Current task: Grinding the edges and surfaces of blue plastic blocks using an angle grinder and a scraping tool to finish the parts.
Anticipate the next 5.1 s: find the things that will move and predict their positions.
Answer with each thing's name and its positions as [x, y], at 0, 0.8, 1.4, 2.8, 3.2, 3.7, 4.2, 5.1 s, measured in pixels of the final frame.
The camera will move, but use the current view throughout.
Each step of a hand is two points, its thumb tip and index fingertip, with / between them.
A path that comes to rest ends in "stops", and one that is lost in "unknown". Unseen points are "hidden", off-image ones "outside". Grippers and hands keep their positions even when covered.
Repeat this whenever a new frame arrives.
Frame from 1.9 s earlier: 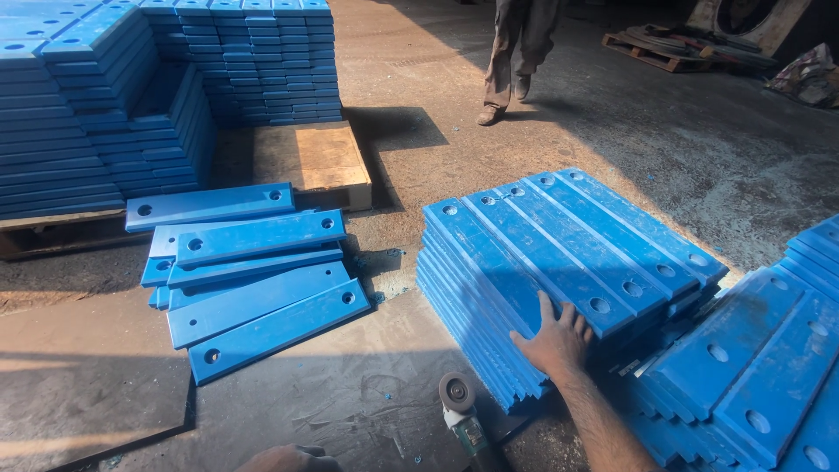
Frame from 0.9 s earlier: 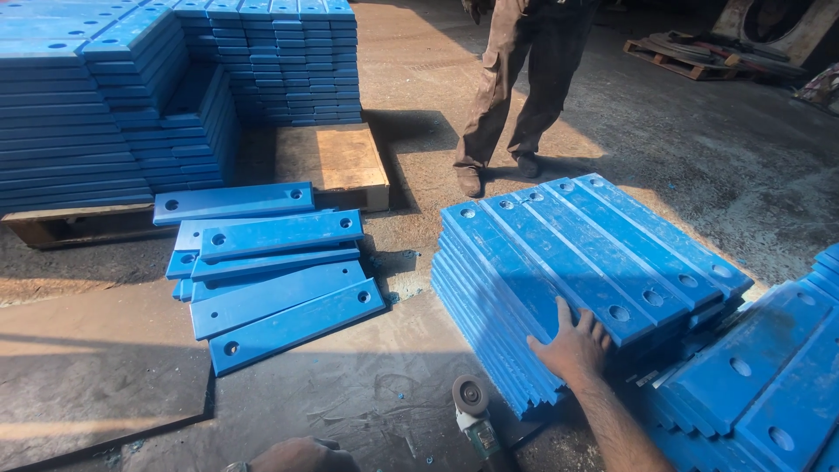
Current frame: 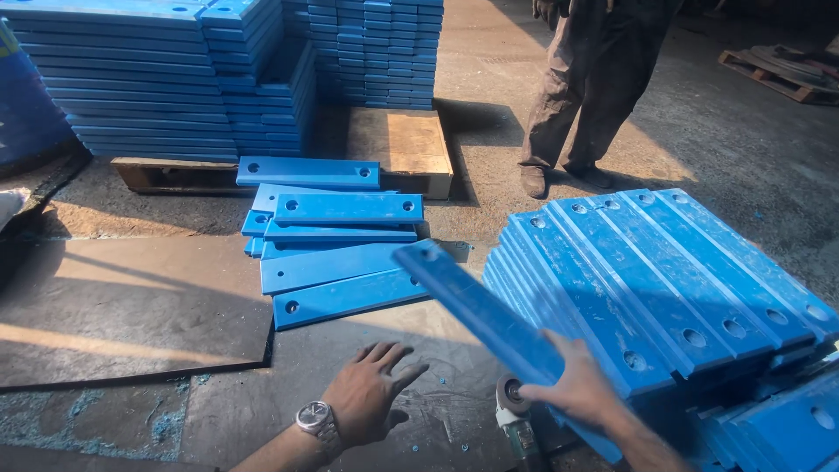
blue plastic block with two holes: [501, 338] [373, 381] [313, 432] [415, 412] [441, 434] [445, 440] [442, 440] [472, 438]
angle grinder: [519, 430] [519, 430] [519, 430] [547, 434] [578, 444] [571, 432] [499, 432] [558, 426]
left hand: [404, 421]/[426, 362] [373, 385]/[381, 367] [312, 441]/[312, 427] [411, 430]/[415, 398] [424, 450]/[429, 426] [409, 452]/[405, 442] [407, 450]/[404, 439] [433, 457]/[435, 445]
right hand: [524, 396]/[547, 331] [550, 76]/[576, 64] outside outside outside outside/[595, 460] outside/[516, 454] outside/[585, 457]

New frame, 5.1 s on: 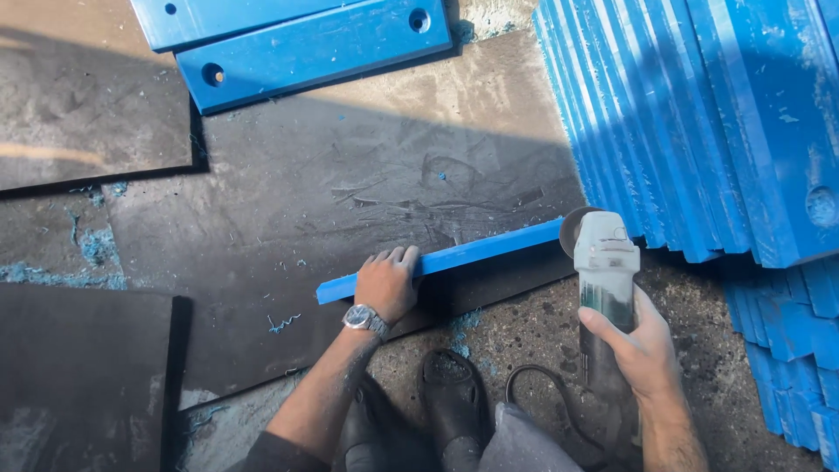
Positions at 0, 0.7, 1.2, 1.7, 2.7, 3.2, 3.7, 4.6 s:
blue plastic block with two holes: [459, 256] [468, 252] [465, 254] [458, 258] [460, 257] [469, 255] [465, 253] [425, 264]
angle grinder: [606, 296] [466, 320] [462, 327] [440, 336] [371, 357] [544, 310] [480, 335] [627, 299]
left hand: [408, 272]/[410, 259] [345, 296]/[353, 266] [334, 302]/[338, 274] [334, 305]/[334, 277] [335, 305]/[337, 276] [340, 299]/[341, 273] [346, 293]/[361, 271] [318, 305]/[330, 279]
right hand: [587, 314]/[602, 283] [455, 353]/[475, 296] [461, 351]/[474, 298] [438, 363]/[448, 308] [372, 380]/[380, 325] [541, 322]/[544, 303] [471, 364]/[475, 310] [618, 302]/[614, 288]

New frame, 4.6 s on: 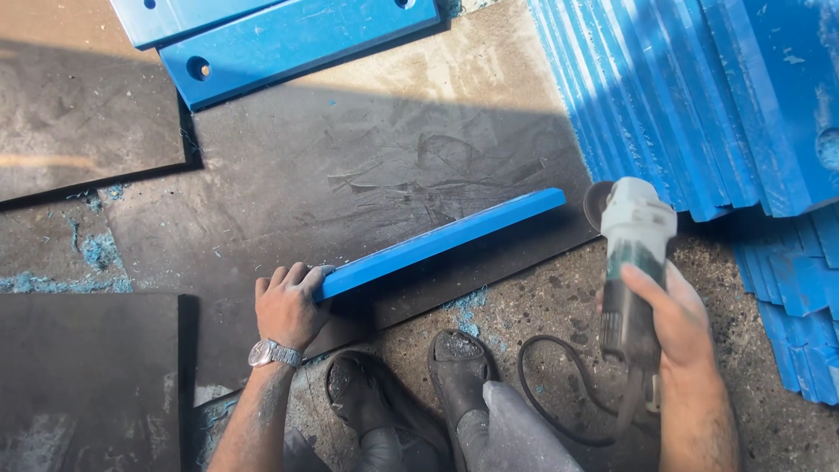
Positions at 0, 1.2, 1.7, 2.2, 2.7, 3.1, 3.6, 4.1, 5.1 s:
blue plastic block with two holes: [426, 248] [579, 340] [560, 348] [528, 348] [531, 348] [543, 347] [563, 354] [571, 337] [438, 233]
angle grinder: [634, 265] [750, 394] [746, 415] [647, 448] [675, 415] [713, 416] [668, 440] [796, 377] [627, 334]
left hand: [321, 296]/[331, 269] [505, 358]/[555, 310] [524, 362]/[555, 331] [546, 380]/[563, 352] [535, 376]/[565, 347] [535, 376]/[563, 345] [560, 385]/[585, 351] [559, 375]/[593, 347] [473, 235]/[474, 200]
right hand: [625, 270]/[620, 257] [710, 462]/[738, 358] outside/[747, 400] outside/[683, 386] outside/[696, 385] outside/[713, 388] outside/[704, 398] [796, 456]/[780, 372] [606, 338]/[612, 325]

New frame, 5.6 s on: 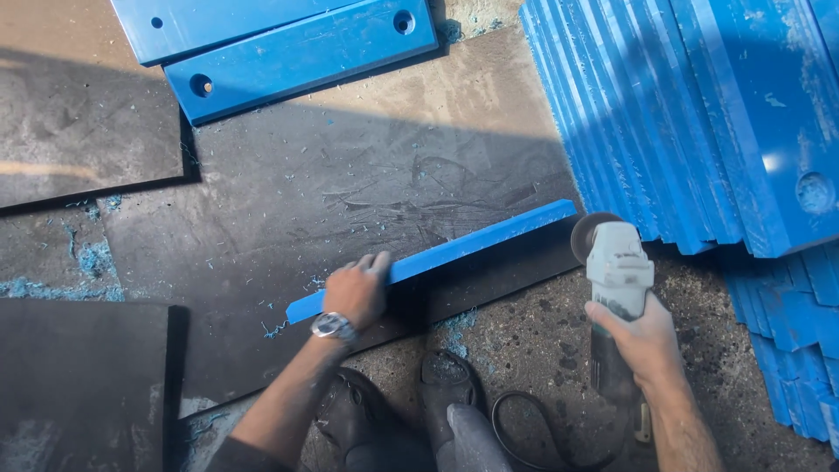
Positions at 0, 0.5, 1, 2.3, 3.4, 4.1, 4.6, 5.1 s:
blue plastic block with two holes: [433, 260] [429, 261] [426, 263] [425, 264] stops
angle grinder: [616, 299] [614, 264] [541, 282] [483, 306] [447, 315] [417, 331] [350, 361] [377, 354]
left hand: [375, 279]/[380, 263] [359, 289]/[359, 272] [359, 290]/[359, 274] [311, 317]/[316, 290] [303, 327]/[296, 299] [304, 328]/[296, 300] [310, 326]/[298, 303] [304, 332]/[295, 303]
right hand: [591, 307]/[608, 290] [587, 272]/[608, 253] [519, 303]/[548, 274] [461, 324]/[479, 292] [425, 341]/[443, 306] [394, 358]/[411, 317] [336, 393]/[359, 346] [361, 382]/[374, 343]

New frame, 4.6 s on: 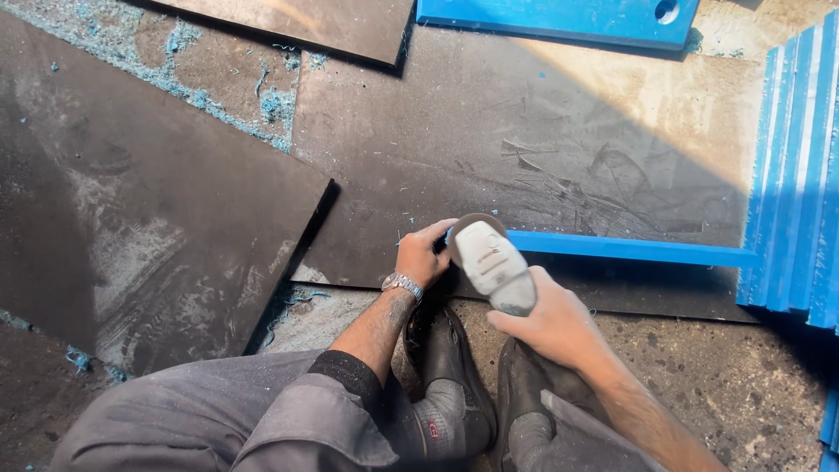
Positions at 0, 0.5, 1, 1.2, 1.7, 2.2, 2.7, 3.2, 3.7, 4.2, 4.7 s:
blue plastic block with two holes: [600, 248] [600, 246] [600, 244] [605, 243] [607, 243] [595, 236] [793, 181] outside outside outside outside
angle grinder: [511, 296] [548, 303] [677, 322] [736, 324] [669, 321] [810, 373] [813, 426] outside outside outside outside
left hand: [451, 246]/[456, 220] [447, 248]/[458, 219] [449, 242]/[459, 213] [476, 247]/[484, 216] [499, 241]/[518, 224] [485, 234]/[483, 213] [720, 171]/[743, 93] outside outside [831, 412]/outside [810, 398]/outside
right hand: [492, 317]/[519, 287] [531, 320]/[539, 292] [655, 324]/[647, 313] [725, 315]/[715, 314] [659, 325]/[655, 307] [802, 374]/[786, 357] [781, 449]/[787, 411] outside outside outside outside

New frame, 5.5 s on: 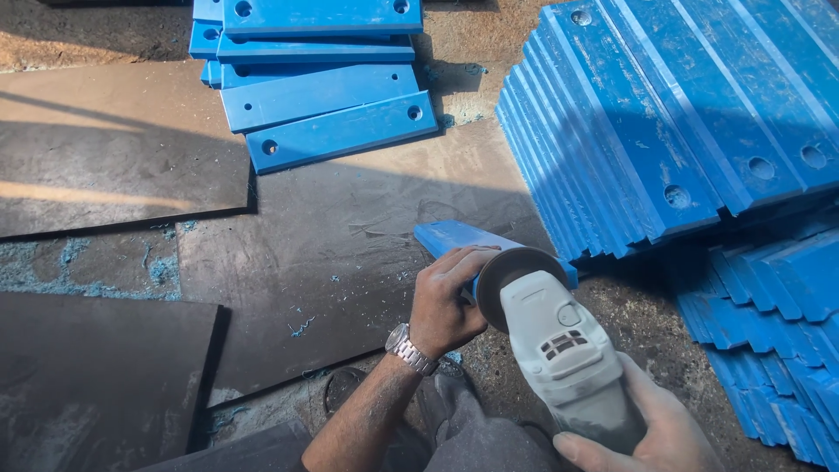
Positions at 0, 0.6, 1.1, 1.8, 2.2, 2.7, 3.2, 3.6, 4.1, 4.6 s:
blue plastic block with two holes: [485, 250] [493, 260] [495, 261] [502, 198] [520, 232] [361, 271] [299, 285] [376, 292] [403, 293] [405, 291]
angle grinder: [572, 378] [635, 402] [656, 388] [639, 388] [609, 391] [612, 389] [591, 372] [589, 381] [582, 389] [582, 389]
small scraping tool: hidden hidden hidden hidden hidden [654, 416] [654, 416] [654, 416] [662, 407] [670, 398]
left hand: [506, 291]/[505, 256] [514, 300]/[520, 264] [524, 303]/[527, 270] [466, 222]/[460, 170] [504, 255]/[518, 211] unknown
right hand: [570, 439]/[586, 349] [639, 450]/[647, 377] [660, 448]/[664, 379] [633, 409]/[631, 394] [608, 420]/[597, 388] [619, 413]/[601, 367] [572, 411]/[607, 364] [565, 409]/[592, 374] [592, 415]/[618, 397] [653, 406]/[671, 402]

